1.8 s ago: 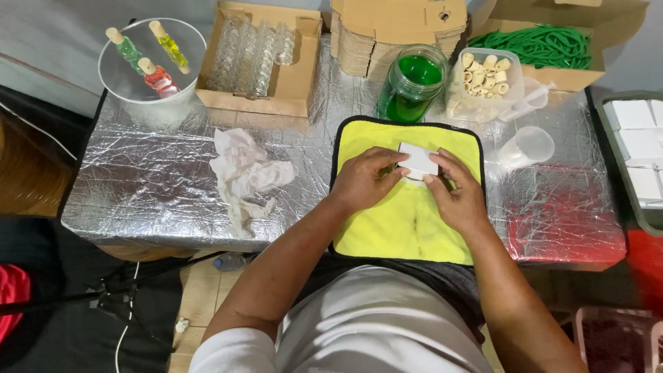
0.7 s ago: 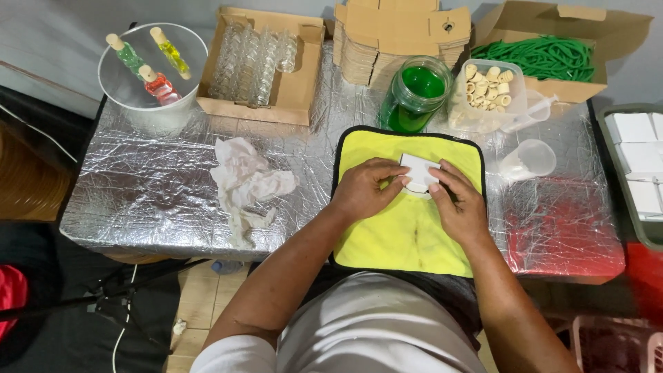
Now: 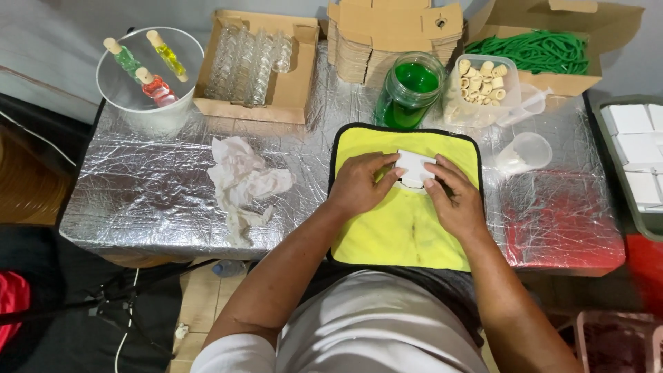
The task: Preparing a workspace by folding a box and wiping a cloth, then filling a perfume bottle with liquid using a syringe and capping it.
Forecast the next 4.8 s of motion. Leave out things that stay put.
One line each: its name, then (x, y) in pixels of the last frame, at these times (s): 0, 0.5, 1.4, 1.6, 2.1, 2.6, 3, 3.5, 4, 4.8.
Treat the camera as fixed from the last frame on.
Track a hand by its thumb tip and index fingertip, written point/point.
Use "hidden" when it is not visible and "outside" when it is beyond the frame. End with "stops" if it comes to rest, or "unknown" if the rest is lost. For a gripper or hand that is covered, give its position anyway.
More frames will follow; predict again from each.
small white cardboard box: (414, 170) (414, 170) (414, 169) (414, 170) (414, 171) (415, 170) (415, 171) (414, 175) (402, 182) (399, 184)
left hand: (400, 172)/(401, 155) (398, 173)/(402, 157) (399, 173)/(403, 159) (397, 172)/(403, 160) (397, 174)/(403, 159) (397, 174)/(405, 162) (398, 173)/(404, 163) (419, 204)/(406, 159) (404, 209)/(397, 163) (399, 212)/(395, 164)
right hand: (427, 182)/(426, 164) (426, 182)/(425, 165) (425, 183)/(425, 165) (424, 183)/(424, 165) (424, 185)/(424, 165) (419, 187)/(414, 169) (421, 205)/(422, 177) (432, 198)/(436, 169) (422, 202)/(421, 200) (401, 178)/(407, 164)

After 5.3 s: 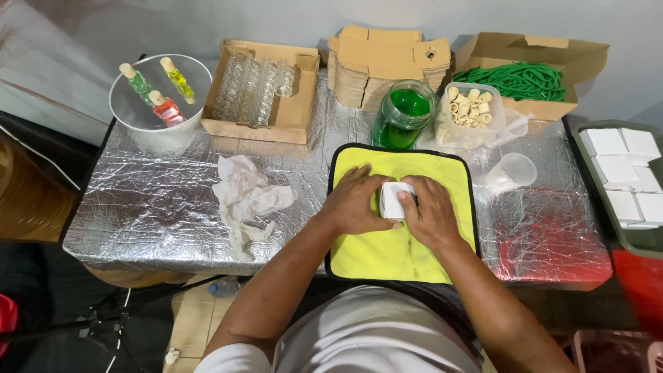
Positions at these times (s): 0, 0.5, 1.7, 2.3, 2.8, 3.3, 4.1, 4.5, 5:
small white cardboard box: (396, 201) (414, 210) outside outside (660, 168) (655, 151) (650, 139) stops
left hand: (396, 226)/(391, 180) (405, 236)/(415, 181) (397, 196)/(397, 180) stops
right hand: (400, 194)/(403, 182) (422, 209)/(424, 183) outside outside unknown

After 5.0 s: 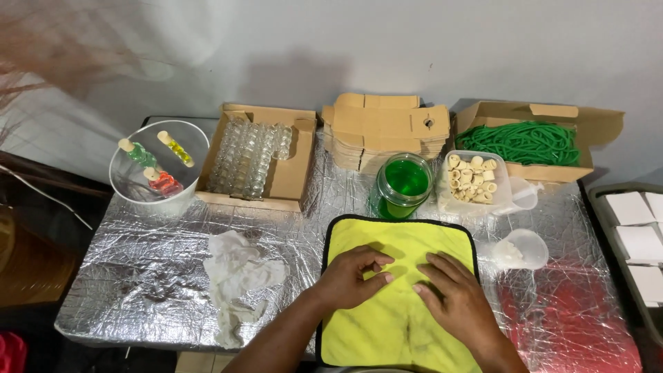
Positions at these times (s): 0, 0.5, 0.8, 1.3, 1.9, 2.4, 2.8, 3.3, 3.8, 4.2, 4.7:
small clear glass perfume bottle: hidden hidden hidden hidden (314, 160) (403, 260) (406, 260) (416, 252) (425, 245) stops
left hand: (391, 278)/(392, 262) (316, 198)/(310, 188) (280, 148)/(259, 144) (278, 145)/(268, 146) (300, 159)/(304, 156) (394, 250)/(404, 243) (405, 254)/(404, 246) (400, 241)/(399, 243) (416, 259)/(417, 221) (414, 260)/(403, 259) (396, 265)/(386, 258)
right hand: (418, 288)/(420, 266) (416, 286)/(415, 263) (415, 286)/(415, 264) (415, 283)/(415, 264) (434, 257)/(437, 233) (439, 241)/(434, 226) (434, 249)/(436, 240) (413, 263)/(412, 245) (435, 250)/(425, 233) stops

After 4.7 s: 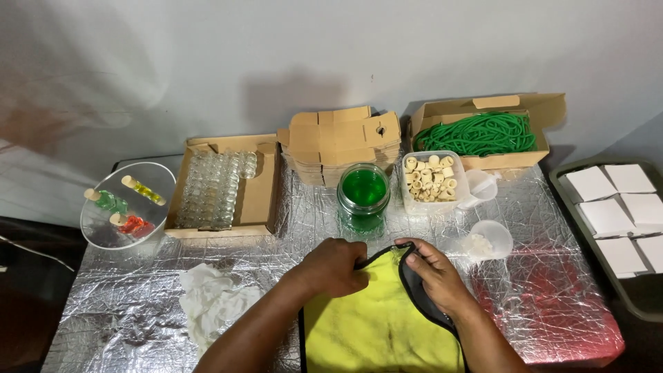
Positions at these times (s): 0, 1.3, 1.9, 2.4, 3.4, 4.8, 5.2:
left hand: (367, 276)/(358, 270) (387, 239)/(396, 248) (391, 243)/(400, 249) (396, 249)/(400, 243) (389, 240)/(394, 251) (395, 251)/(396, 256) (398, 257)/(398, 243)
right hand: (408, 256)/(398, 242) (405, 255)/(405, 225) (411, 250)/(408, 229) (412, 250)/(408, 227) (407, 258)/(404, 236) (409, 255)/(409, 245) (416, 252)/(407, 248)

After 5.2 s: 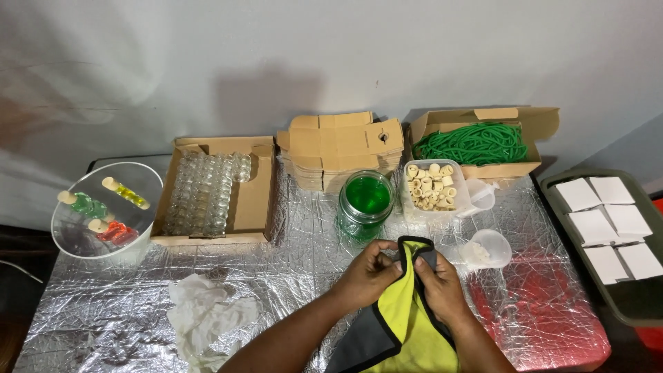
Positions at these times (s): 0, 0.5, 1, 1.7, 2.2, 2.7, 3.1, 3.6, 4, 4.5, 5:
left hand: (402, 265)/(400, 251) (391, 254)/(403, 255) (405, 271)/(399, 276) (401, 270)/(404, 268) (393, 255)/(403, 262) (395, 258)/(396, 268) (402, 273)/(398, 269) (394, 259)/(399, 261) (397, 262)/(394, 267) (399, 268)/(394, 272) (395, 260)/(392, 268)
right hand: (417, 260)/(408, 255) (410, 264)/(405, 258) (422, 257)/(420, 272) (421, 257)/(411, 261) (415, 262)/(405, 266) (409, 267)/(405, 262) (418, 258)/(408, 263) (412, 264)/(403, 259) stops

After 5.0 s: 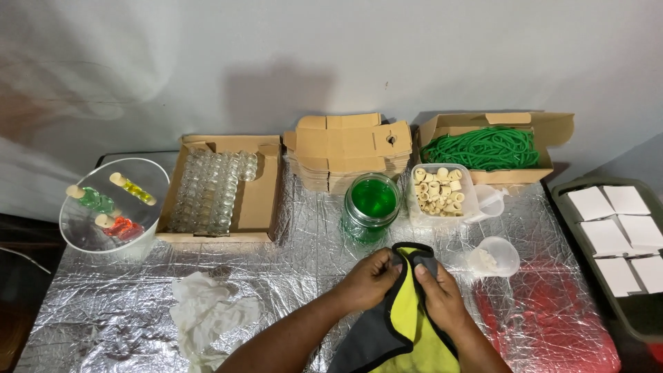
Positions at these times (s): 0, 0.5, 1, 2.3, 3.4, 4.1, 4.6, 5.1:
left hand: (400, 265)/(397, 273) (399, 264)/(401, 272) (409, 281)/(408, 274) (393, 254)/(395, 263) (406, 277)/(410, 266) (397, 264)/(408, 256) (396, 259)/(406, 257) (399, 262)/(406, 262)
right hand: (417, 268)/(406, 265) (415, 272)/(407, 259) (421, 269)/(411, 260) (407, 277)/(404, 261) (420, 271)/(410, 265) (420, 275)/(408, 252) (424, 262)/(426, 248) (420, 262)/(410, 264)

